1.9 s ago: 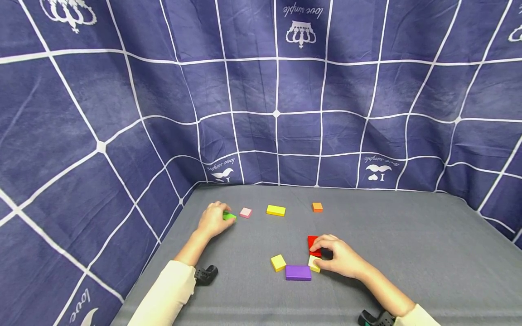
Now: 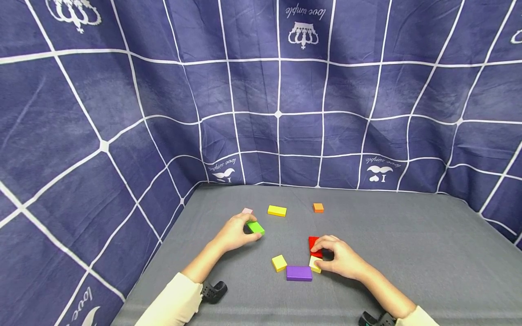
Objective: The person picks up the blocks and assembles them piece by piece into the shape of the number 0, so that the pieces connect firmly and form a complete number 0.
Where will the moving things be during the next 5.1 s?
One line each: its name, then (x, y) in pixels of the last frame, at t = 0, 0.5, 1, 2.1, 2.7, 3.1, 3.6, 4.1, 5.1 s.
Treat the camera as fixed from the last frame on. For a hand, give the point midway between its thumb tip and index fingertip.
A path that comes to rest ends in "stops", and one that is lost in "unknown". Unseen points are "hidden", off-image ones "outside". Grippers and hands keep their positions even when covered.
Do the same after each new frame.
green rectangular block: (255, 227) (264, 233) (270, 238) (276, 243) stops
left hand: (255, 231) (264, 237) (268, 243) (274, 249) (274, 249) (277, 251) (278, 259) stops
right hand: (313, 262) (313, 261) (313, 262) (313, 262) (313, 262) (312, 262) (312, 262) (312, 263) (315, 227)

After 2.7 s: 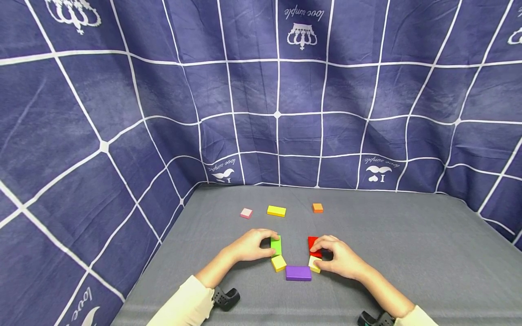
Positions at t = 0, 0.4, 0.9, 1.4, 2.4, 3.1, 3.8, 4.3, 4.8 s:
left hand: (274, 249) (277, 251) (277, 259) stops
right hand: (312, 262) (312, 262) (312, 262) (311, 262) (314, 227) (313, 210) (315, 210) (316, 213) (313, 216)

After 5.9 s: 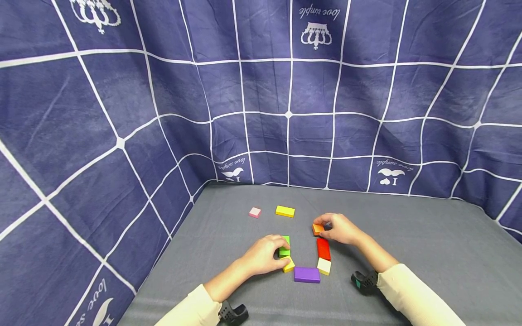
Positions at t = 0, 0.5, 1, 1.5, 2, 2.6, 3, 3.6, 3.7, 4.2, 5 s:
left hand: (286, 260) (286, 260) (286, 260) (286, 260) (286, 260) (286, 260) (286, 260) (286, 258) (285, 257) (271, 227) (253, 213)
right hand: (316, 232) (316, 235) (317, 236) (318, 237) (319, 237) (319, 243) stops

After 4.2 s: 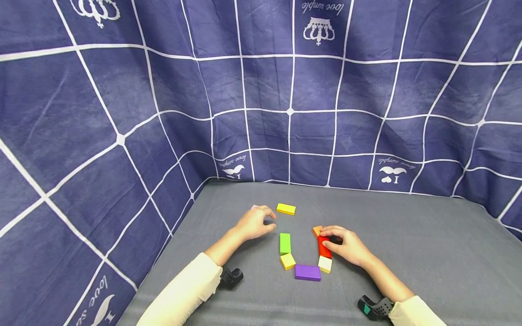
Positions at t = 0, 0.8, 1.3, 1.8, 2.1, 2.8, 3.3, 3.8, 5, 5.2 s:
small pink block: (257, 210) (258, 209) (259, 210) (267, 214) (275, 217) (290, 223) (291, 226) stops
left hand: (272, 225) (254, 211) (257, 213) (267, 217) (275, 220) (289, 228) (290, 232) (290, 234) (286, 239) (286, 239)

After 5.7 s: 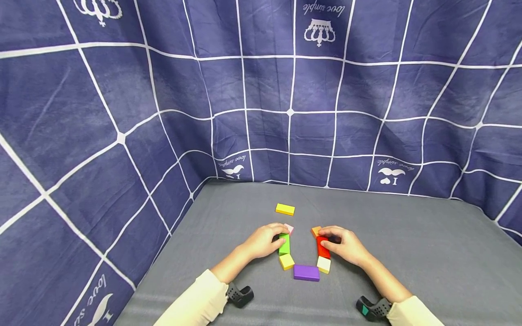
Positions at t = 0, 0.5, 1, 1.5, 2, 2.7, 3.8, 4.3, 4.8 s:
long yellow rectangular block: (285, 209) (285, 209) (285, 209) (285, 209) (285, 209) (285, 209) (300, 217) (301, 223) (302, 224)
right hand: (319, 241) (311, 228) (296, 217) (289, 211) (287, 212) (288, 214) (304, 221) (306, 227) (306, 228)

